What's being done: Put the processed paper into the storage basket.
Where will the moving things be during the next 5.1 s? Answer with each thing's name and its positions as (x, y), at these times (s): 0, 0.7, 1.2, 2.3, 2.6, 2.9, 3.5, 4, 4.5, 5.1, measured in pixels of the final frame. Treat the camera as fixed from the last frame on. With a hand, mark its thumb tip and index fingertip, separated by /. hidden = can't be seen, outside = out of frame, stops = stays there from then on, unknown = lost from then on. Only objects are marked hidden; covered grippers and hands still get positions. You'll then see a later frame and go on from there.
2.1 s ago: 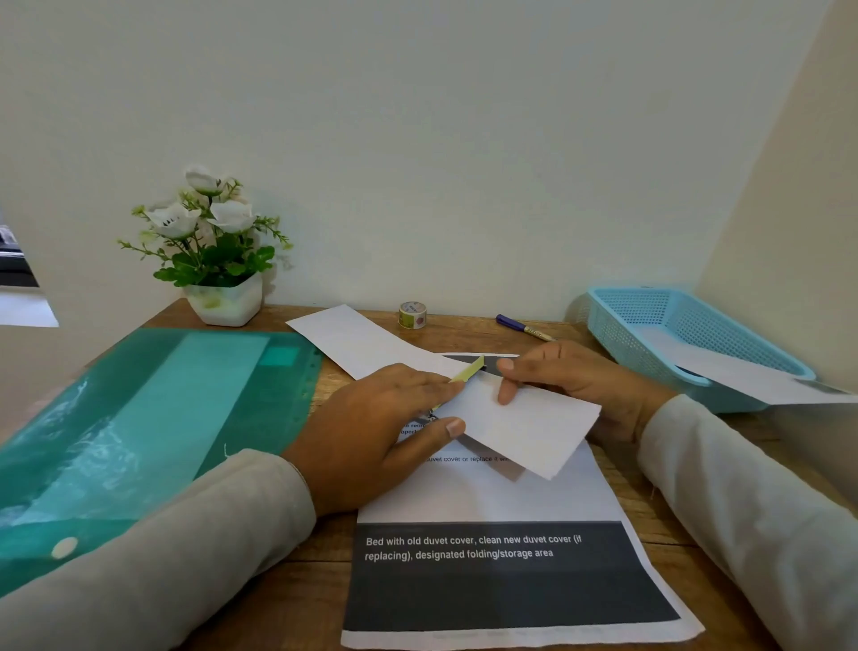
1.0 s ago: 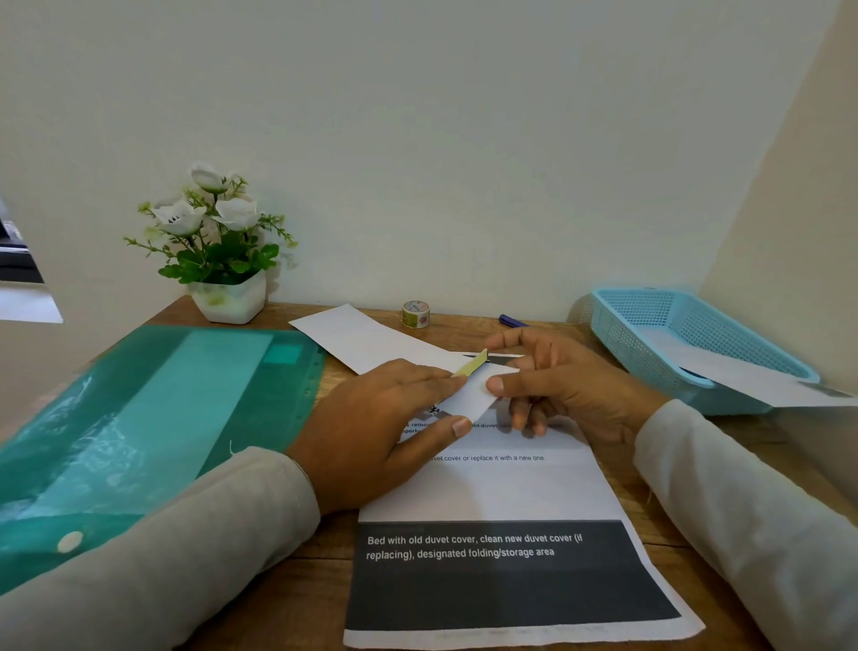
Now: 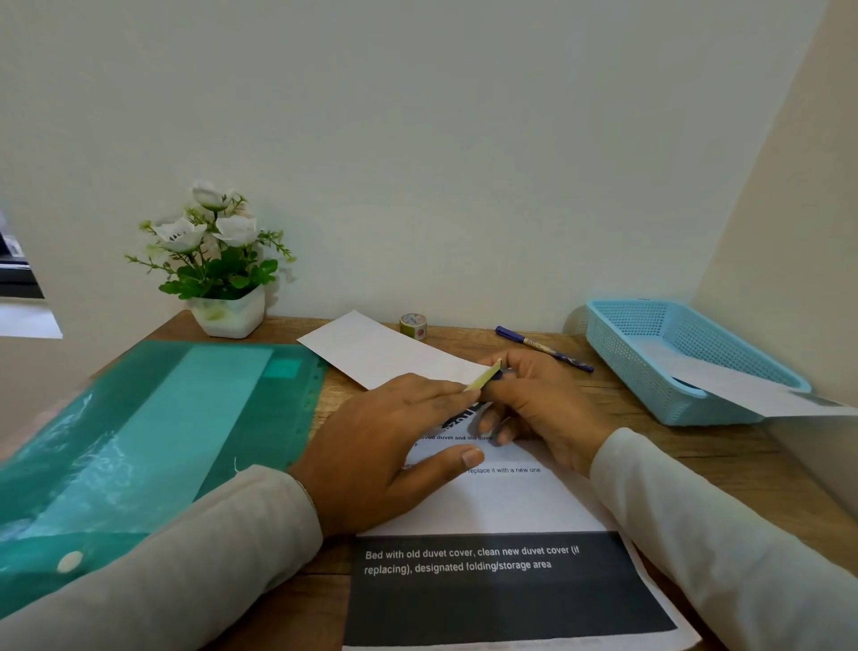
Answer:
white envelope: (391, 358) (417, 284) (468, 163) (463, 297) (471, 304) (490, 311) (496, 419) (477, 454) (473, 458) (466, 490)
left hand: (477, 445)/(477, 383) (430, 213)/(436, 161) (410, 46)/(440, 56) (456, 134)/(465, 144) (444, 102)/(468, 106) (433, 100)/(452, 98) (378, 356)/(372, 375) (401, 395)/(406, 391) (393, 409)/(404, 394) (377, 418)/(393, 400)
right hand: (468, 389)/(470, 374) (478, 148)/(456, 160) (512, 117)/(500, 87) (490, 152)/(491, 160) (519, 108)/(499, 128) (543, 107)/(533, 124) (482, 342)/(481, 336) (465, 400)/(460, 399) (463, 399)/(456, 403) (405, 407)/(382, 404)

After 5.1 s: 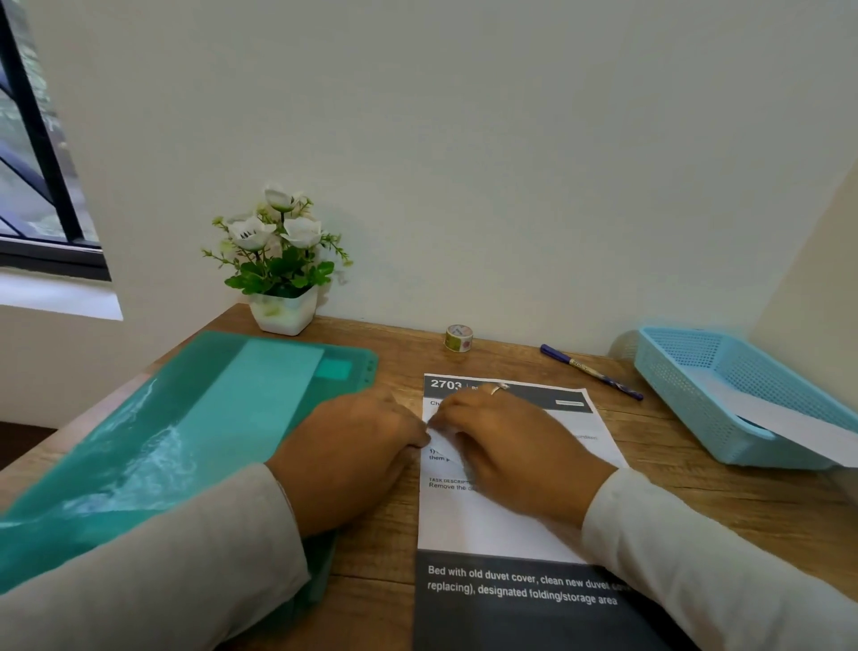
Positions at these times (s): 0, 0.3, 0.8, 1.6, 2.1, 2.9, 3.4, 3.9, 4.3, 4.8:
white envelope: (516, 510) (487, 483) (494, 480) (509, 510) (498, 479) (497, 485) (527, 497) (503, 454) (437, 432) (423, 441)
left hand: (432, 429)/(445, 412) (429, 432)/(441, 413) (437, 432)/(451, 413) (432, 435)/(437, 423) (440, 432)/(451, 408) (435, 435)/(444, 416) (442, 451)/(430, 432) (428, 404)/(442, 385) (347, 367)/(364, 355) (325, 406)/(340, 394)
right hand: (457, 421)/(432, 415) (459, 420)/(435, 416) (470, 412)/(446, 404) (462, 431)/(434, 424) (483, 413)/(453, 401) (475, 416)/(445, 406) (482, 487)/(498, 395) (511, 403)/(491, 375) (524, 382)/(512, 362) (524, 420)/(525, 407)

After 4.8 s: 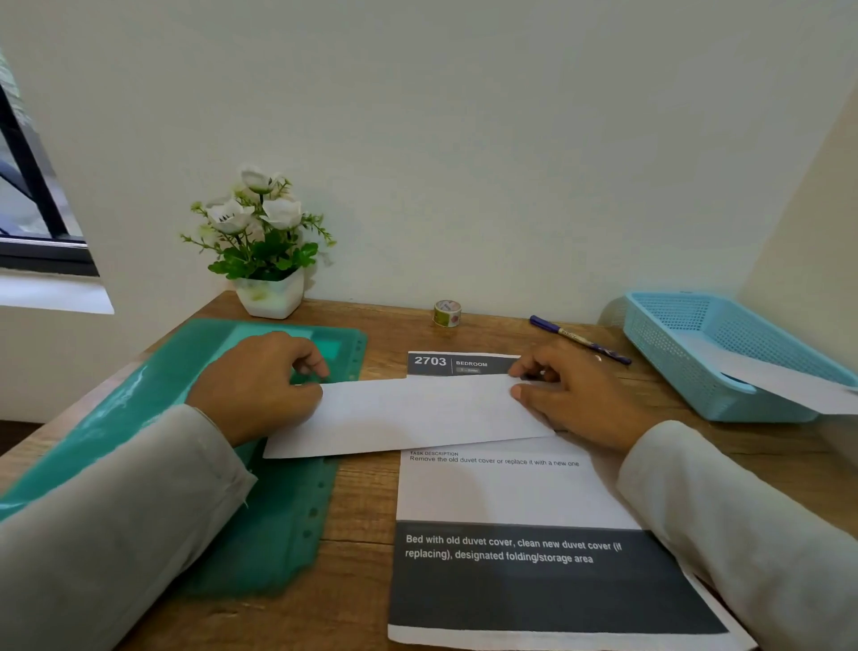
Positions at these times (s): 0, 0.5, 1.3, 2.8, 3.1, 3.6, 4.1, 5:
white envelope: (413, 413) (426, 411) (442, 410) (436, 416) stops
small roll of stamp stickers: (446, 313) (446, 313) (482, 336) (482, 376) (479, 369) (483, 363) (482, 369) (480, 370)
left hand: (315, 384)/(329, 372) (416, 315)/(427, 312) (483, 341)/(471, 346) (482, 383)/(481, 390) (485, 380)/(477, 385) (475, 374)/(480, 385) (482, 373)/(479, 389) (485, 373)/(480, 388)
right hand: (513, 389)/(513, 376) (513, 388)/(512, 377) (512, 385)/(514, 376) (502, 379)/(501, 369) (495, 381)/(495, 362) (499, 380)/(498, 360) (495, 381)/(499, 365) (500, 383)/(504, 381)

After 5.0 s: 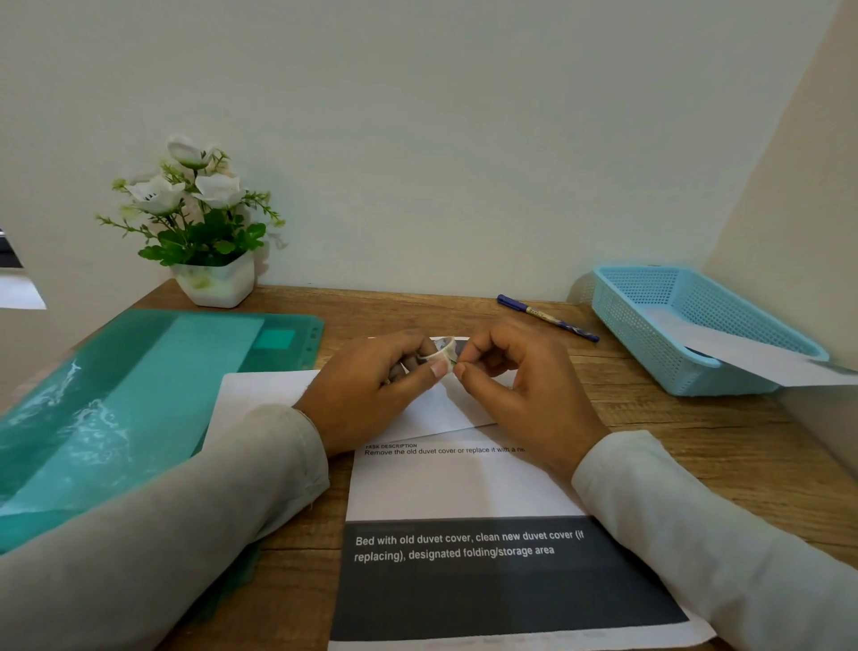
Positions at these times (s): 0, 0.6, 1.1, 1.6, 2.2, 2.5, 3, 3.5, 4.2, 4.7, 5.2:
white envelope: (375, 416) (375, 416) (375, 416) (375, 416) (375, 416) (375, 416) (375, 416) (375, 416) (346, 406) stops
small roll of stamp stickers: (438, 356) (436, 355) (439, 354) (424, 311) (416, 300) stops
small stamp sticker: hidden (456, 355) (471, 340) (483, 336) (482, 337) (479, 339) (460, 345) (462, 355) (464, 362) stops
left hand: (443, 359)/(440, 374) (445, 357)/(434, 377) (443, 354)/(427, 379) (433, 310)/(413, 332) (427, 299)/(422, 296) (478, 349)/(464, 369) (466, 347)/(463, 371) (460, 357)/(458, 368) (457, 378)/(442, 351) (454, 381)/(441, 356) (454, 373)/(451, 350)
right hand: (461, 368)/(464, 366) (458, 366)/(461, 357) (484, 347)/(483, 348) (490, 345)/(488, 346) (487, 347)/(488, 347) (483, 346)/(484, 348) (469, 365)/(460, 357) (468, 354)/(482, 341) (468, 358)/(481, 348) (470, 360)/(475, 355) (471, 361)/(474, 354)

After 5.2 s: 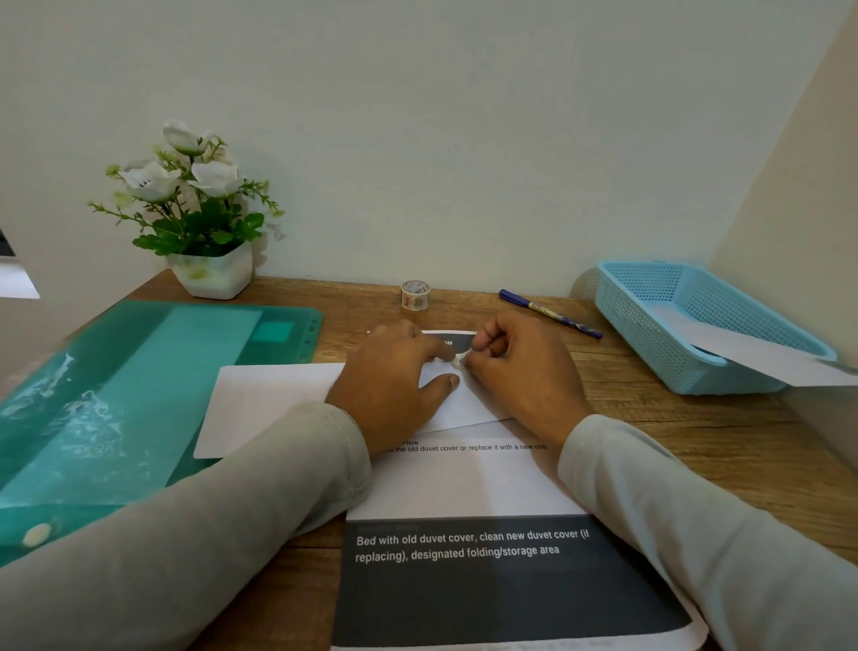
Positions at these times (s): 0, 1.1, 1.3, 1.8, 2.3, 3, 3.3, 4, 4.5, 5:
left hand: (456, 369)/(452, 345) (453, 366)/(451, 347) (441, 364)/(440, 343) (445, 364)/(440, 337) (443, 364)/(441, 336) (448, 360)/(456, 341) (447, 364)/(453, 342) (443, 366)/(432, 355) (441, 364)/(427, 362) (443, 362)/(434, 350)
right hand: (473, 356)/(476, 350) (470, 350)/(470, 356) (469, 358)/(468, 365) (467, 374)/(445, 359) (467, 374)/(445, 352) (487, 372)/(477, 367) (482, 362)/(469, 347) (465, 366)/(449, 352) (458, 370)/(441, 350) (483, 367)/(478, 363)

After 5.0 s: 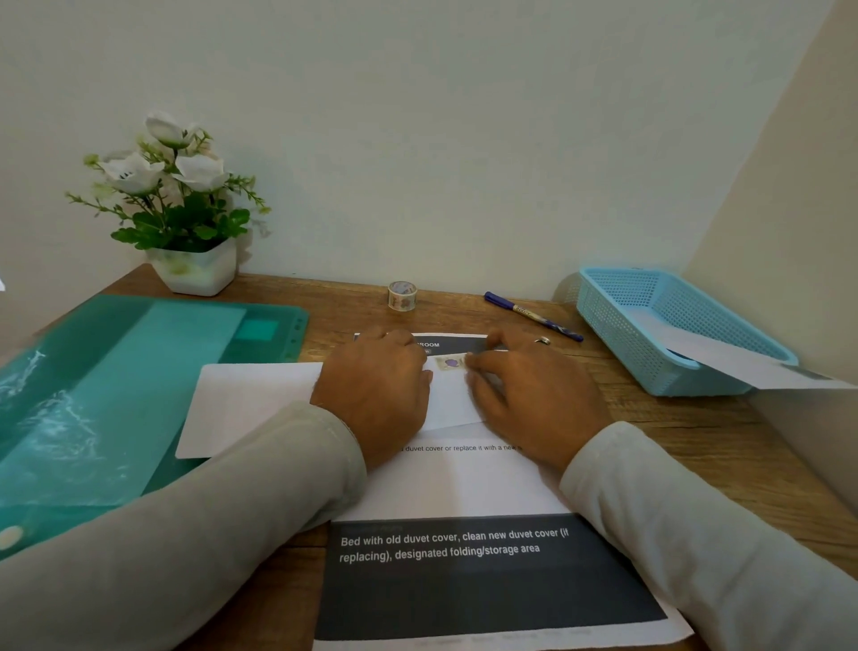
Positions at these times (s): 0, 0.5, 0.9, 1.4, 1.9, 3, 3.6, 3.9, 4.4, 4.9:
white envelope: (328, 399) (329, 400) (330, 401) (325, 400) (361, 417) (486, 312) (705, 262) (788, 332) (738, 348) (742, 341)
small stamp sticker: (450, 362) (449, 362) (448, 361) (447, 361) (454, 371) (614, 303) outside outside (821, 367) hidden
left hand: (431, 363)/(421, 351) (429, 371)/(411, 369) (429, 366)/(415, 364) (435, 373)/(425, 350) (390, 385)/(394, 362) (370, 298)/(371, 289) (542, 218)/(538, 256) (665, 323)/(659, 320) (646, 356)/(652, 344) (529, 321)/(533, 316)
right hand: (469, 368)/(464, 364) (453, 372)/(432, 350) (450, 371)/(433, 347) (449, 378)/(436, 357) (452, 377)/(467, 311) (625, 298)/(618, 302) outside outside outside (779, 317)/(800, 291)

